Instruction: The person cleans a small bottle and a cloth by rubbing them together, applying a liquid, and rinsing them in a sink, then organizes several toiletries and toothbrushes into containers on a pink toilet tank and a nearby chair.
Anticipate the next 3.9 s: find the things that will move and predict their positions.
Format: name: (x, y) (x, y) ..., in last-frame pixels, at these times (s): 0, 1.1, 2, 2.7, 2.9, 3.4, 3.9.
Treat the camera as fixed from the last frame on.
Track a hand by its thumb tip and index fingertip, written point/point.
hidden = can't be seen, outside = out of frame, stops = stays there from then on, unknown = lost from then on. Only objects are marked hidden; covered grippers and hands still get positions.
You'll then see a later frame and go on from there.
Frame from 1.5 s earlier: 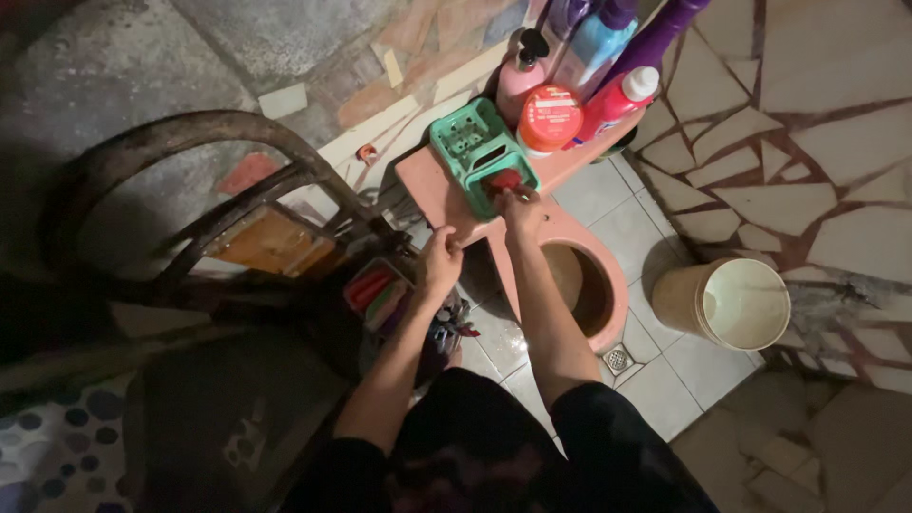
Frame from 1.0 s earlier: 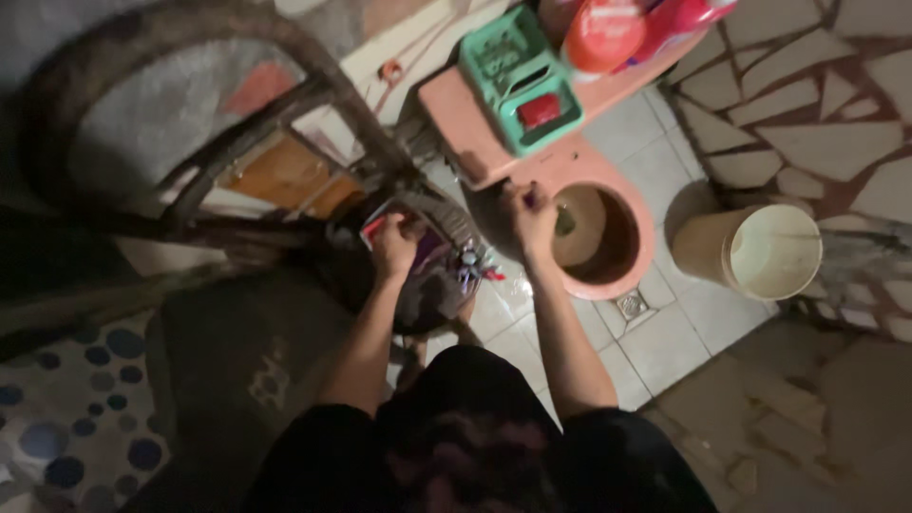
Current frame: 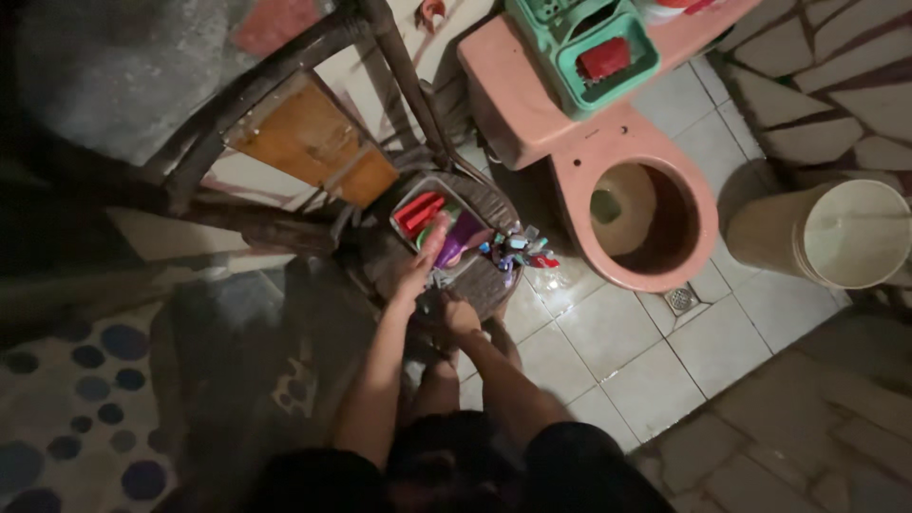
small pink bottle: (433, 237) (891, 451) outside outside outside outside outside
grey cloth: (439, 292) outside outside outside outside outside outside
left hand: (432, 254)/(432, 261) outside/(829, 486) outside outside outside outside outside
right hand: (421, 322)/(438, 290) (875, 502)/(889, 464) outside outside outside outside outside

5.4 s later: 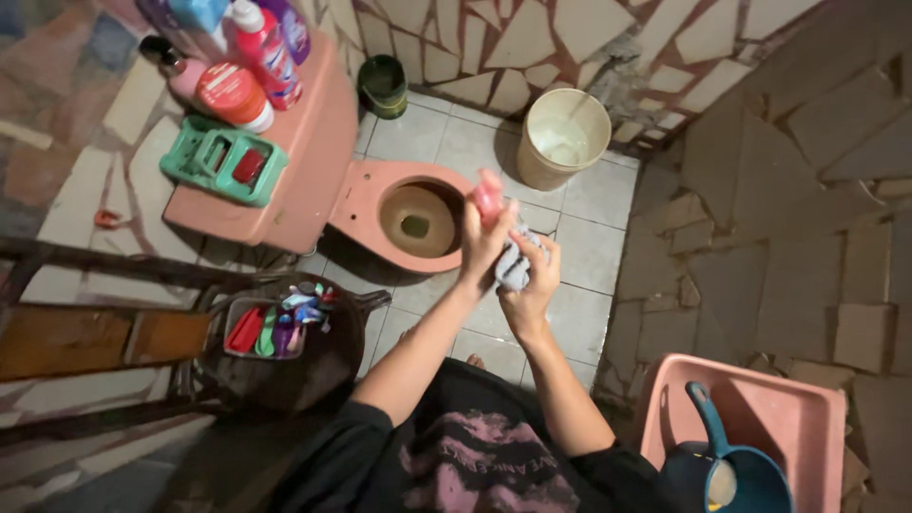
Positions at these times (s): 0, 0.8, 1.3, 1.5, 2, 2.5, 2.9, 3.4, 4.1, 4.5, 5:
small pink bottle: (487, 202) (489, 222) (476, 229) (481, 229) (489, 222) (484, 211) (465, 201) (430, 192) (393, 181) (415, 204) (500, 224)
grey cloth: (514, 262) (517, 243) (508, 262) (520, 256) (476, 264) (501, 256) (484, 248) (458, 212) (428, 224) (466, 194) (496, 185)
left hand: (510, 209)/(505, 204) (482, 245)/(491, 226) (458, 246)/(483, 224) (472, 257)/(479, 234) (489, 263)/(490, 235) (476, 239)/(482, 214) (460, 232)/(455, 204) (446, 219)/(448, 204) (411, 206)/(396, 201) (446, 223)/(429, 206) (496, 259)/(478, 237)
right hand: (507, 263)/(517, 235) (490, 242)/(514, 194) (477, 261)/(479, 245) (503, 240)/(500, 245) (483, 260)/(493, 217) (495, 265)/(510, 225) (476, 259)/(488, 218) (457, 214)/(449, 196) (420, 225)/(418, 202) (498, 179)/(478, 161) (540, 160)/(516, 150)

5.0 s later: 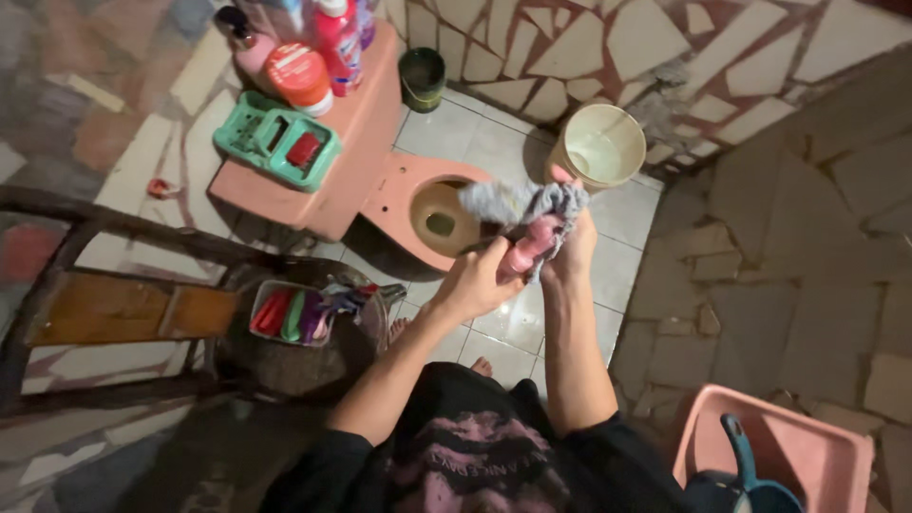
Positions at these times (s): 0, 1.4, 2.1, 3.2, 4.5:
small pink bottle: (530, 247) (277, 185) (252, 156) (222, 148) (222, 148)
small purple bottle: (311, 316) (311, 316) (311, 316) (311, 316) (297, 305)
grey cloth: (530, 207) (383, 202) (378, 198) (421, 235) (458, 278)
left hand: (520, 279)/(504, 255) (308, 184)/(287, 181) (284, 164)/(267, 167) (275, 267)/(260, 259) (287, 312)/(271, 305)
right hand: (579, 187)/(554, 175) (385, 180)/(388, 159) (380, 182)/(384, 161) (423, 218)/(430, 199) (472, 260)/(467, 247)

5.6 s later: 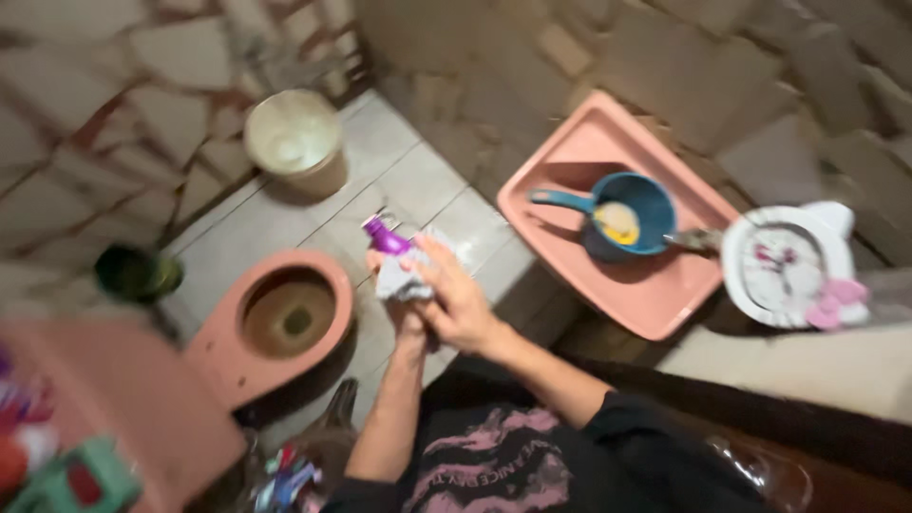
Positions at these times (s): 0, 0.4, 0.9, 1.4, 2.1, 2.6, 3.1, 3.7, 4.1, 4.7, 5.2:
small purple bottle: (390, 242) (440, 271) (496, 304) (466, 230) (418, 235) (432, 230) (377, 259) (416, 278) (426, 235) (489, 258) (473, 261)
grey cloth: (403, 279) (479, 222) (529, 258) (487, 261) (477, 244) (482, 248) (426, 276) (459, 270) (494, 225) (497, 204) (453, 219)
left hand: (412, 262)/(405, 243) (503, 275)/(494, 245) (497, 290)/(507, 284) (464, 272)/(461, 247) (459, 287)/(428, 259) (433, 251)/(414, 221) (374, 232)/(387, 251) (413, 253)/(422, 265) (444, 227)/(431, 221) (500, 292)/(493, 275) (485, 271)/(465, 258)
right hand: (420, 291)/(409, 258) (495, 229)/(499, 222) (532, 221)/(522, 225) (470, 279)/(506, 229) (465, 245)/(467, 229) (454, 257)/(458, 245) (423, 309)/(425, 274) (438, 264)/(445, 253) (515, 218)/(486, 210) (504, 177)/(488, 194) (458, 203)/(468, 199)

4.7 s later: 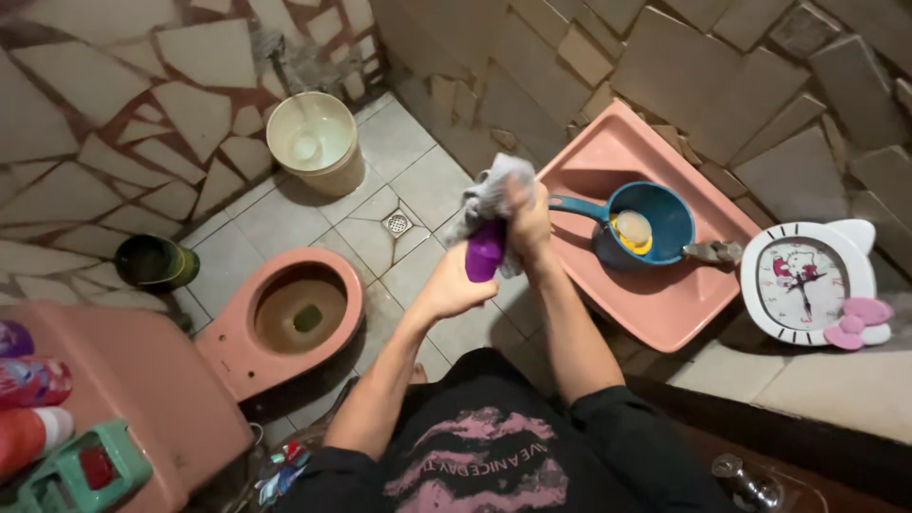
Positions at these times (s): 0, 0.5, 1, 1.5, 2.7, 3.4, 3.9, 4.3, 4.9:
small purple bottle: (486, 249) (471, 252) (449, 193) (441, 198) (430, 235) (474, 249) (487, 249) (452, 229) (414, 200)
grey cloth: (496, 197) (452, 209) (449, 237) (458, 230) (500, 213) (489, 194) (474, 173) (462, 195) (462, 245)
left hand: (495, 284)/(490, 267) (482, 263)/(463, 249) (453, 228)/(445, 209) (434, 211)/(440, 221) (419, 210)/(426, 225) (475, 228)/(479, 207) (504, 261)/(493, 254) (453, 207)/(448, 197) (411, 198)/(427, 204)
right hand: (504, 170)/(488, 186) (457, 193)/(468, 190) (452, 249)/(462, 203) (465, 233)/(460, 207) (470, 218)/(476, 203) (501, 184)/(501, 133) (461, 184)/(468, 176) (484, 223)/(479, 185) (451, 255)/(451, 243)

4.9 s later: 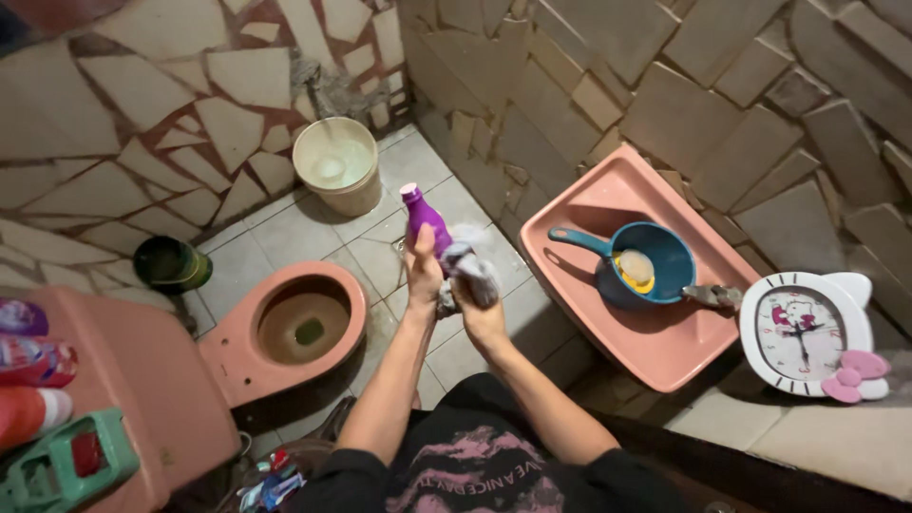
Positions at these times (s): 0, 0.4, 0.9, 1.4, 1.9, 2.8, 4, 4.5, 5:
small purple bottle: (426, 224) (433, 248) (428, 230) (475, 292) (415, 289) (249, 341) (124, 486) (114, 487) (96, 489)
grey cloth: (467, 271) (477, 279) (460, 260) (452, 216) (416, 243) (304, 327) (244, 359) (250, 359) (257, 369)
left hand: (424, 222)/(438, 229) (416, 217)/(425, 224) (410, 192)/(422, 211) (457, 252)/(458, 253) (422, 281)/(399, 277) (232, 354)/(239, 344) (129, 477)/(118, 497) (130, 476)/(101, 510) (170, 510)/outside
right hand: (456, 280)/(457, 269) (478, 275)/(478, 261) (457, 263)/(471, 245) (453, 221)/(448, 200) (416, 236)/(410, 226) (292, 335)/(289, 327) (210, 317)/(206, 334) (217, 324)/(216, 339) (228, 329)/(214, 340)

